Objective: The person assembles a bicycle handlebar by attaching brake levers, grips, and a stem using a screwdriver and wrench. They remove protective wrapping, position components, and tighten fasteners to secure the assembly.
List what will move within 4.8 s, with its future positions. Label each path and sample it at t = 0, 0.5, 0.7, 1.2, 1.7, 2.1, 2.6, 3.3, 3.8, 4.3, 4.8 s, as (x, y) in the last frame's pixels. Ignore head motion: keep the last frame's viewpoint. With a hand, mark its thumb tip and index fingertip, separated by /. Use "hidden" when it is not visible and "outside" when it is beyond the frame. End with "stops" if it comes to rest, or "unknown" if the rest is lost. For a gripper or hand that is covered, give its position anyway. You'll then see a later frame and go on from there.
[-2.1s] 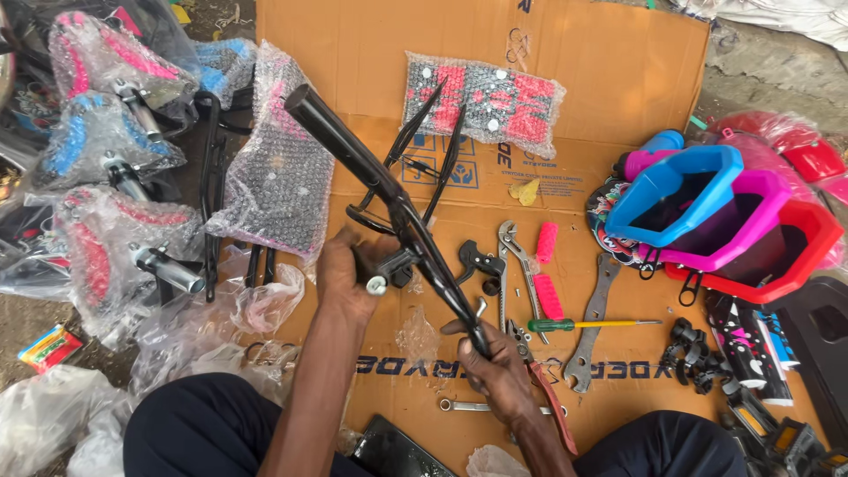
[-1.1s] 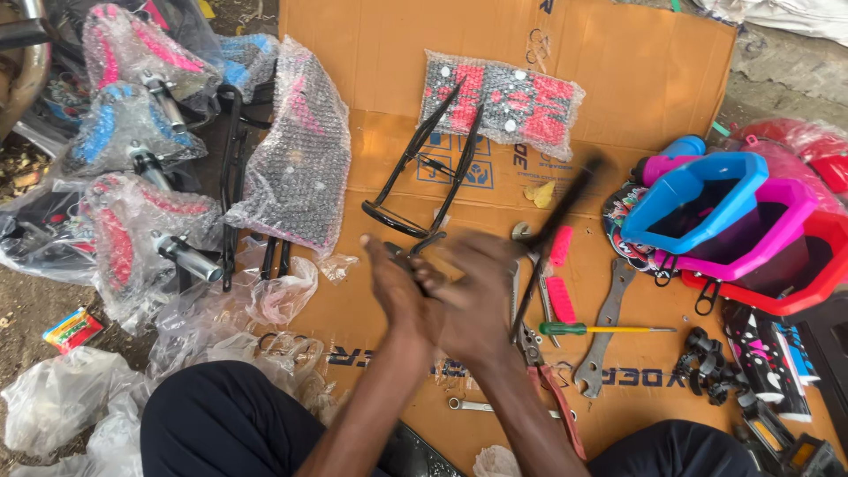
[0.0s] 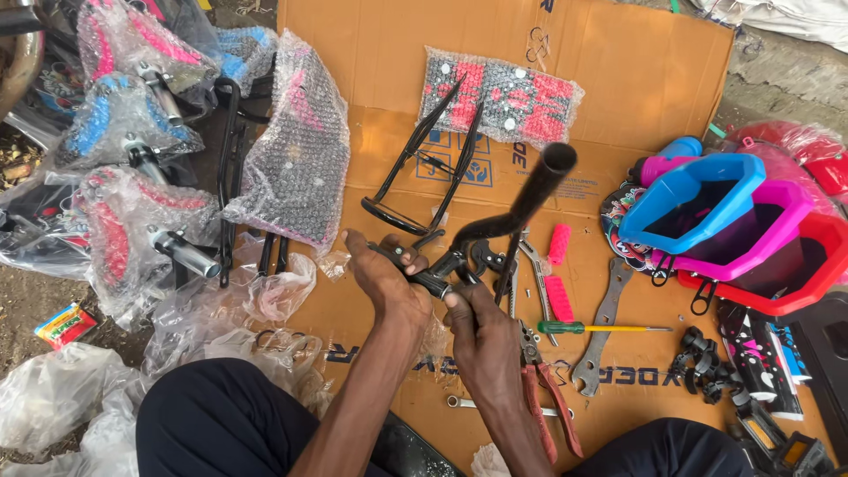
black bicycle handlebar with stem: (484, 236) (477, 242) (478, 245) (476, 239) (478, 237) (475, 237) (476, 237) (458, 227) (453, 255) (428, 278) (426, 267)
long silver stem bolt: (448, 295) (435, 297) (439, 299) (442, 295) (445, 299) (446, 299) (447, 298) (447, 298) (491, 332) (477, 357) (477, 357)
left hand: (344, 233)/(381, 245) (339, 230)/(382, 235) (344, 231)/(385, 231) (347, 236)/(382, 237) (351, 235)/(385, 237) (349, 238)/(383, 240) (349, 237)/(383, 239) (324, 225)/(362, 228) (428, 213)/(436, 231) (427, 230)/(446, 244) (424, 230)/(437, 234)
right hand: (451, 298)/(454, 307) (436, 304)/(448, 297) (447, 296)/(452, 296) (439, 306)/(454, 287) (449, 311)/(459, 287) (453, 300)/(463, 295) (453, 304)/(471, 285) (480, 317)/(481, 315) (484, 376)/(486, 373) (505, 326)/(505, 290) (509, 300)/(517, 279)

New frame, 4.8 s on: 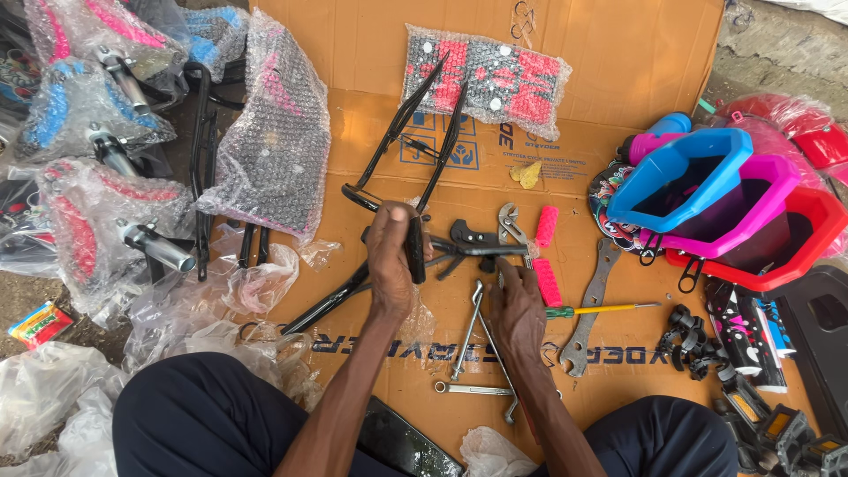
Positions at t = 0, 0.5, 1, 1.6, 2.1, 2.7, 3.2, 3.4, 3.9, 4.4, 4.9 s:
black bicycle handlebar with stem: (404, 254) (408, 256) (404, 269) (389, 275) (406, 272) (413, 272) (404, 274) (401, 275) stops
black plastic stem collar: (488, 265) (485, 276) (506, 275) (420, 251) (445, 247) (448, 241) (442, 251) (439, 252) (432, 254) stops
green and yellow screwdriver: (588, 310) (588, 310) (588, 310) (588, 310) (588, 310) (586, 319) (529, 353) stops
large flat steel spanner: (590, 306) (590, 306) (590, 306) (590, 306) (590, 306) (590, 306) (586, 305) (585, 306) (587, 285) (529, 277) (551, 257)
left hand: (400, 217)/(416, 220) (452, 231)/(431, 244) (470, 252)/(446, 265) (457, 265)/(444, 252) (452, 279)/(446, 221) (452, 253)/(442, 229) (453, 266)/(441, 234) (454, 267)/(443, 236) (452, 265)/(441, 235) (453, 268)/(441, 236) (454, 275)/(445, 245)
right hand: (495, 286)/(502, 264) (490, 284)/(494, 273) (499, 275)/(509, 256) (434, 265)/(439, 234) (453, 258)/(451, 228) (566, 333)/(568, 305) (573, 327)/(604, 321) (574, 321)/(603, 312) (574, 294)/(573, 281) (519, 276)/(529, 275) (537, 258)/(537, 262)

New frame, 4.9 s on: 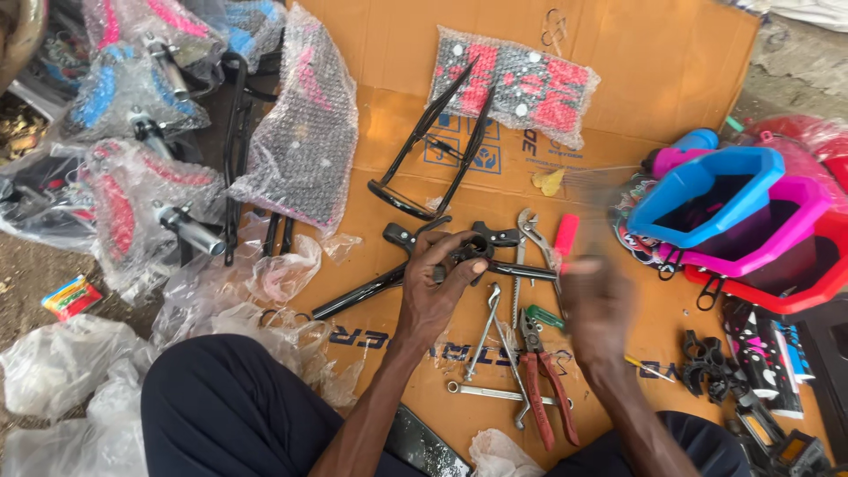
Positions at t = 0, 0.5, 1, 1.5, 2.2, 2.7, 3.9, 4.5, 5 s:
black bicycle handlebar with stem: (427, 268) (428, 261) (424, 259) (427, 258) (430, 257) (444, 260) (470, 206) (497, 206) (537, 208)
long silver stem bolt: (480, 344) (480, 344) (480, 344) (480, 344) (480, 344) (480, 344) (503, 284) (463, 245) (505, 259)
black plastic stem collar: (474, 248) (474, 251) (465, 241) (457, 247) (466, 252) (459, 240) hidden hidden (491, 246)
large flat steel spanner: (590, 252) (554, 260) (555, 263) (564, 233) (538, 256) (623, 302) (619, 329) stops
left hand: (484, 268)/(474, 240) (484, 267)/(470, 242) (475, 268)/(452, 223) (480, 273)/(459, 223) (480, 272)/(463, 236) (483, 236)/(462, 240) (394, 201)/(411, 220) (419, 216)/(438, 227) (452, 221)/(479, 227)
right hand: (568, 255)/(566, 260) (530, 260)/(546, 267) (542, 263)/(549, 270) (537, 241)/(550, 240) (529, 252)/(532, 246) (595, 280)/(606, 287) (563, 325)/(548, 320) (495, 274)/(507, 241) (502, 265)/(549, 208)

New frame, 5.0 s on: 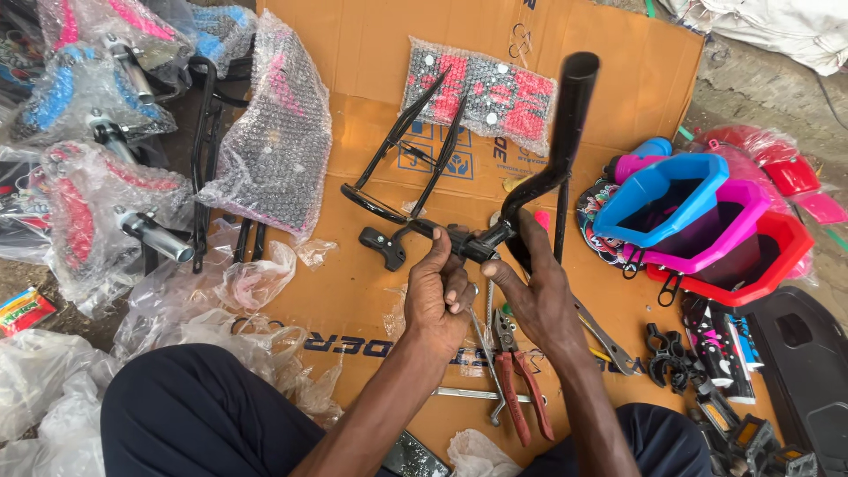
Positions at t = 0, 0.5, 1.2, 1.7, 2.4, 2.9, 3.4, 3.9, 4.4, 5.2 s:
black bicycle handlebar with stem: (517, 212) (547, 220) (533, 231) (517, 237) (475, 236) (486, 229) (491, 216) (491, 220) (495, 215) (499, 219)
long silver stem bolt: (488, 261) (486, 228) (461, 250) (442, 255) (432, 278) (442, 274) (455, 261) (460, 269) (464, 268) (466, 275)
black plastic stem collar: (473, 249) (511, 242) (488, 265) (460, 270) (417, 260) (425, 250) (435, 236) stops
small metal stem wedge nut: hidden (421, 258) (402, 217) (394, 214) (349, 195) (359, 176) (380, 166) (382, 167) (382, 171) (390, 174)
left hand: (434, 225)/(461, 231) (433, 225)/(426, 219) (380, 211)/(393, 203) (387, 217)/(394, 198) (336, 190)/(351, 181) (333, 169)/(360, 160) (358, 155)/(381, 152) (361, 158)/(388, 148) (363, 160)/(388, 154) (370, 164)/(393, 156)
right hand: (484, 267)/(527, 212) (542, 255)/(534, 218) (514, 281)/(520, 235) (462, 291)/(507, 231) (431, 282)/(464, 234) (431, 279)/(479, 229) (447, 262)/(485, 234) (455, 279)/(459, 272) (457, 278)/(462, 268) (460, 283)/(461, 281)

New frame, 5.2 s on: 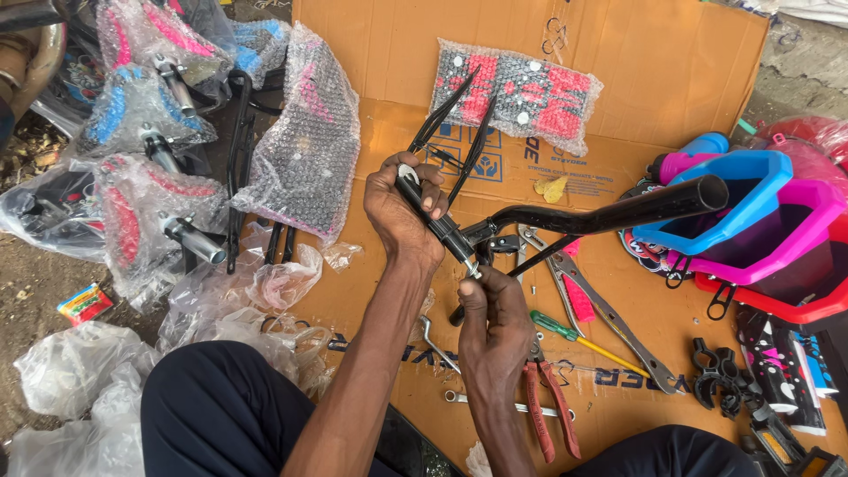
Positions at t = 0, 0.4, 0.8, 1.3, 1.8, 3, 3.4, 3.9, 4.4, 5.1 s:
black bicycle handlebar with stem: (514, 219) (516, 221) (521, 222) (518, 225) (519, 227) (520, 224) (519, 226) (524, 221) (522, 230) (526, 231)
small metal stem wedge nut: (407, 176) (413, 174) (417, 174) (414, 177) (420, 173) (423, 166) hidden hidden hidden hidden
left hand: (388, 167)/(409, 159) (395, 164)/(417, 160) (395, 168)/(419, 163) (395, 166)/(420, 165) (400, 165)/(427, 165) (397, 143)/(431, 159) (410, 133)/(428, 156) (407, 135)/(427, 159) (415, 135)/(423, 159) (442, 141)/(423, 156)
right hand: (471, 281)/(474, 279) (478, 280)/(465, 291) (497, 272)/(463, 294) (487, 278)/(475, 292) (485, 274)/(469, 300) (476, 275)/(469, 282) (443, 289)/(446, 296) (450, 280)/(456, 294) (452, 277)/(459, 289) (448, 285)/(453, 296)

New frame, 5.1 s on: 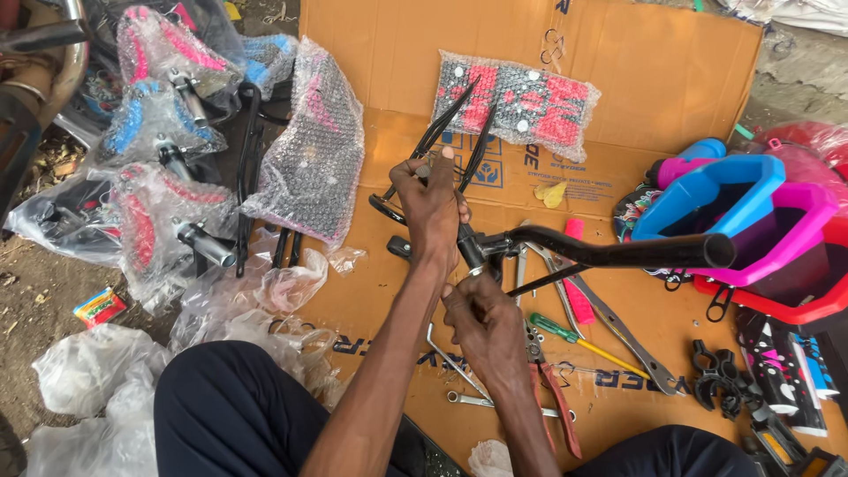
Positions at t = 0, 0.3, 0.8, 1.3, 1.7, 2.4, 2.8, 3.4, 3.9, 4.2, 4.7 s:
black bicycle handlebar with stem: (527, 237) (527, 237) (530, 236) (531, 239) (530, 235) (525, 242) (522, 241) (507, 231) (471, 218) (469, 248) (421, 258)
long silver stem bolt: (477, 272) (480, 274) (483, 271) (484, 273) (483, 268) (476, 272) (475, 272) (462, 267) (456, 266) (467, 292) (430, 301)
black plastic stem collar: (469, 248) (469, 250) (473, 247) (474, 249) (470, 246) (465, 249) (464, 248) (451, 245) (435, 253) (469, 275) (446, 296)
left hand: (446, 151)/(427, 166) (444, 152)/(425, 169) (434, 151)/(435, 171) (426, 149)/(433, 174) (391, 160)/(433, 175) (404, 155)/(431, 179) (404, 156)/(429, 177) (386, 158)/(410, 180) (368, 221)/(399, 227) (437, 291)/(434, 285) (485, 230)/(473, 221)
right hand: (452, 290)/(457, 300) (460, 283)/(465, 291) (482, 271)/(476, 288) (479, 272)/(479, 286) (486, 268)/(470, 293) (471, 272)/(475, 293) (469, 271)/(471, 290) (477, 281)/(470, 300) (528, 286)/(538, 267) (530, 267)/(540, 250) (588, 264)/(590, 255)

